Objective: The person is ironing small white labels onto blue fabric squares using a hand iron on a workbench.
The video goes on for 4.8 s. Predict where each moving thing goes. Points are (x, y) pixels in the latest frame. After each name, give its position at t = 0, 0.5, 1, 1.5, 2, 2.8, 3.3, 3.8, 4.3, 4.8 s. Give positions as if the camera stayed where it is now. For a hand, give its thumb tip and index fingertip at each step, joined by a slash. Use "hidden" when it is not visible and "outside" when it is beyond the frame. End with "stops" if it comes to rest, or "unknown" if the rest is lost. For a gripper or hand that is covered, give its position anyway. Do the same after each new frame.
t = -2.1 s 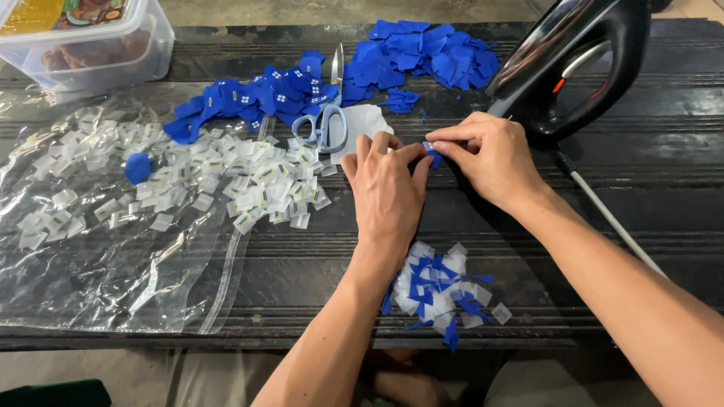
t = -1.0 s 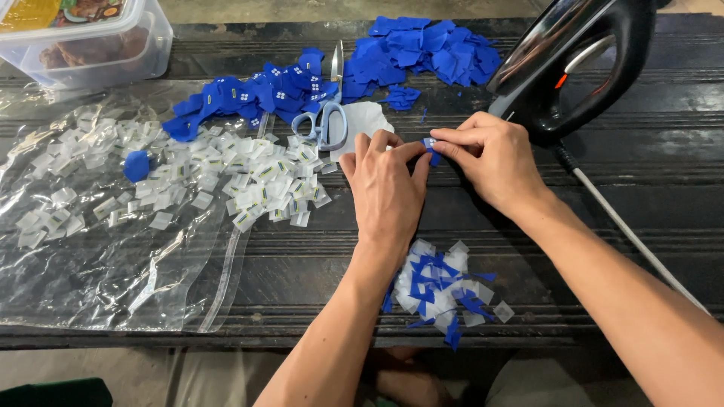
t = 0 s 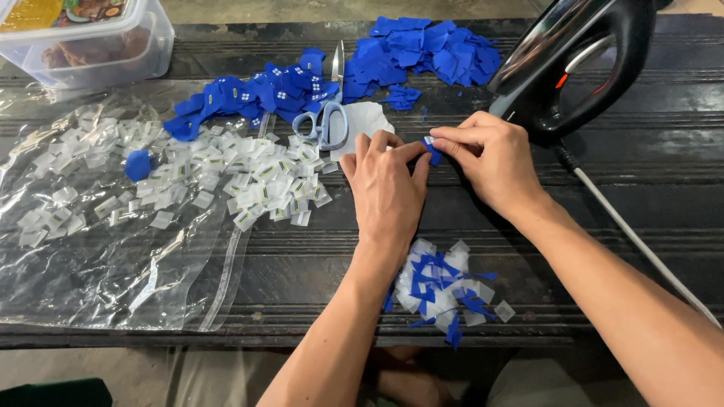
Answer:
white pressing paper: (362, 120) (362, 120) (362, 120) (362, 120) (362, 120) (362, 120) (368, 119) (370, 120) (414, 114) (433, 139)
left hand: (428, 158)/(423, 156) (428, 158)/(423, 155) (426, 157)/(423, 156) (423, 154)/(419, 153) (426, 158)/(421, 156) (423, 158)/(420, 156) (393, 165)/(383, 127) (381, 147)/(378, 118) (438, 146)/(436, 110) (427, 152)/(413, 135)
right hand: (435, 140)/(432, 128) (435, 143)/(430, 129) (454, 129)/(455, 110) (438, 143)/(441, 132) (436, 146)/(433, 131) (442, 142)/(436, 122) (461, 134)/(450, 120) (459, 132)/(445, 124) (449, 125)/(438, 121) (460, 151)/(445, 131)

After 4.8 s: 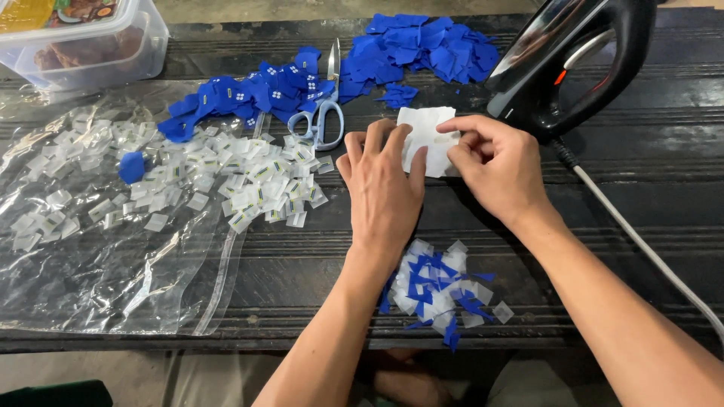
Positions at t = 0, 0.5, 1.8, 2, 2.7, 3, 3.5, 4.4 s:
black clothes iron: (572, 61) (572, 61) (575, 33) (561, 40) (556, 135) (552, 133) (555, 130) (561, 104)
left hand: (424, 152)/(409, 135) (433, 165)/(409, 144) (439, 167)/(408, 140) stops
right hand: (457, 150)/(441, 131) (453, 153)/(448, 149) (618, 31)/(619, 63) (578, 6)/(614, 32) (497, 102)/(577, 99) (501, 110)/(563, 106) (501, 111)/(564, 105) (526, 52)/(577, 70)

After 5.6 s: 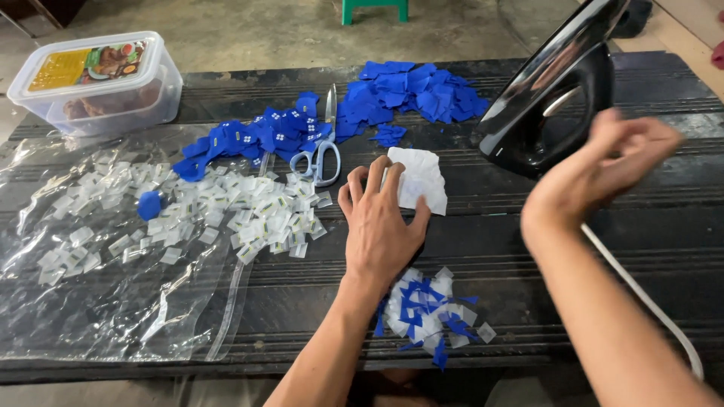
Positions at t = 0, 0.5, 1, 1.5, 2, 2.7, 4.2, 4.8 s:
white pressing paper: (417, 179) (416, 177) (409, 168) (395, 164) (351, 174) stops
left hand: (422, 199)/(403, 173) (424, 218)/(418, 194) (404, 187)/(405, 181) (390, 177)/(386, 169) (376, 202)/(371, 187) (414, 199)/(401, 182) (406, 193)/(406, 163) (403, 190)/(400, 163)
right hand: (618, 126)/(618, 135) (468, 178)/(468, 172) (446, 185)/(437, 184) (431, 195)/(421, 196) (432, 194)/(421, 195) (422, 189)/(421, 170) (420, 183)/(421, 179) (427, 175)/(428, 172)

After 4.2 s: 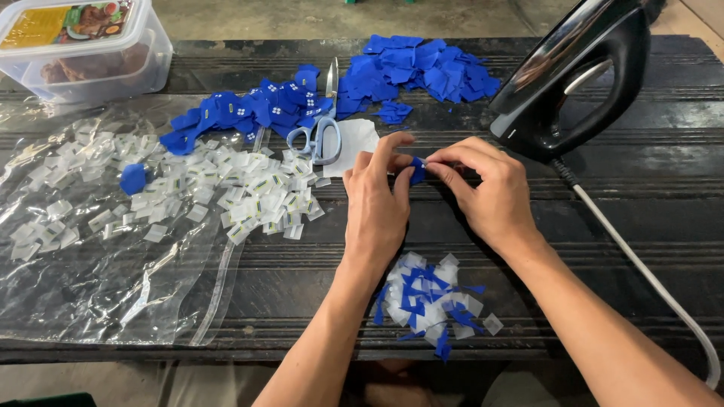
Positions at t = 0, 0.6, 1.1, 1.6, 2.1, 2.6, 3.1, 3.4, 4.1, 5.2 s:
blue fabric square: (416, 171) (417, 165) (404, 158) (403, 159) (403, 160) (402, 160) (403, 159) (403, 159) (404, 160) hidden
small translucent white label: (422, 163) (434, 154) (443, 272) (442, 282) (433, 256) (437, 214) (441, 250) (442, 252) hidden hidden
left hand: (410, 173)/(412, 139) (407, 170)/(406, 140) (397, 164)/(396, 147) (394, 164)/(393, 146) (393, 163)/(392, 146) (392, 163)/(392, 145) (392, 163)/(392, 145) (392, 163)/(392, 146) (391, 159)/(392, 147) (341, 97)/(347, 87)
right hand: (426, 162)/(428, 158) (436, 153)/(436, 150) (439, 270)/(433, 261) (437, 287)/(437, 265) (432, 260)/(433, 261) (445, 221)/(440, 215) (439, 247)/(439, 212) (438, 247)/(448, 221) (422, 170)/(433, 179) (421, 183)/(436, 197)

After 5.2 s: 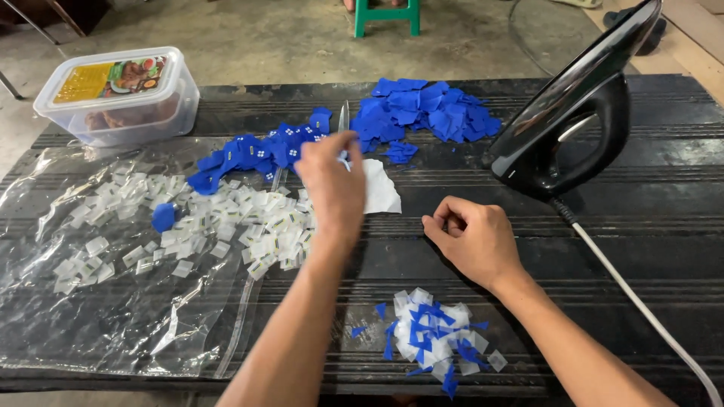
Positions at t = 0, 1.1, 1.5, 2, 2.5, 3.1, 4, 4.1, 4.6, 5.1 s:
blue fabric square: hidden (401, 163) (398, 161) (405, 175) (411, 182) (411, 188) (411, 190) (411, 190) (413, 189) (421, 197)
left hand: (353, 145)/(358, 137) (401, 204)/(414, 172) (400, 202)/(412, 162) (399, 201)/(405, 161) (401, 203)/(407, 177) (396, 207)/(397, 180) stops
right hand: (427, 223)/(441, 236) (424, 178)/(415, 163) (425, 178)/(419, 161) (423, 177)/(418, 152) (438, 176)/(417, 167) (421, 189)/(422, 178) (417, 196)/(397, 177) (425, 189)/(408, 176) (451, 205)/(431, 191) (444, 201)/(425, 184)

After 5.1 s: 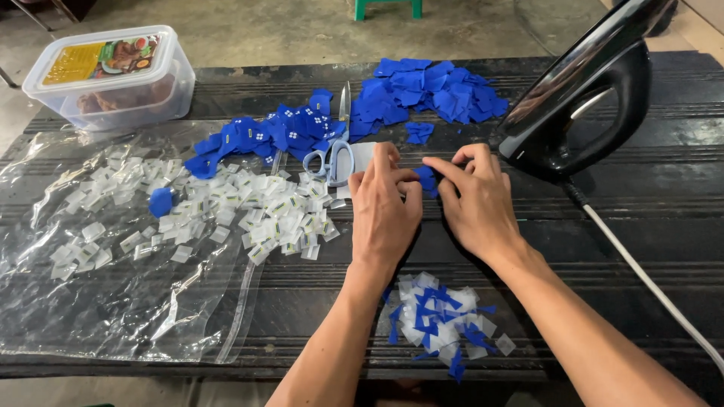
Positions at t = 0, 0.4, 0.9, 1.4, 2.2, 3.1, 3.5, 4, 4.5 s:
tiny blue fabric scrap: (433, 192) (433, 192) (434, 191) (438, 224) (447, 282) stops
left hand: (400, 185)/(403, 164) (400, 186)/(402, 162) (402, 186)/(402, 159) (398, 184)/(400, 155) (403, 188)/(403, 157) (422, 194)/(413, 160) (422, 191)/(411, 158) (414, 173)/(411, 164) (303, 179)/(295, 170)
right hand: (449, 182)/(429, 166) (459, 191)/(441, 181) (425, 194)/(438, 181) (430, 190)/(432, 191) (457, 289)/(450, 274) (447, 184)/(442, 171) (434, 184)/(434, 171) (440, 179)/(436, 168) (446, 175)/(438, 169)

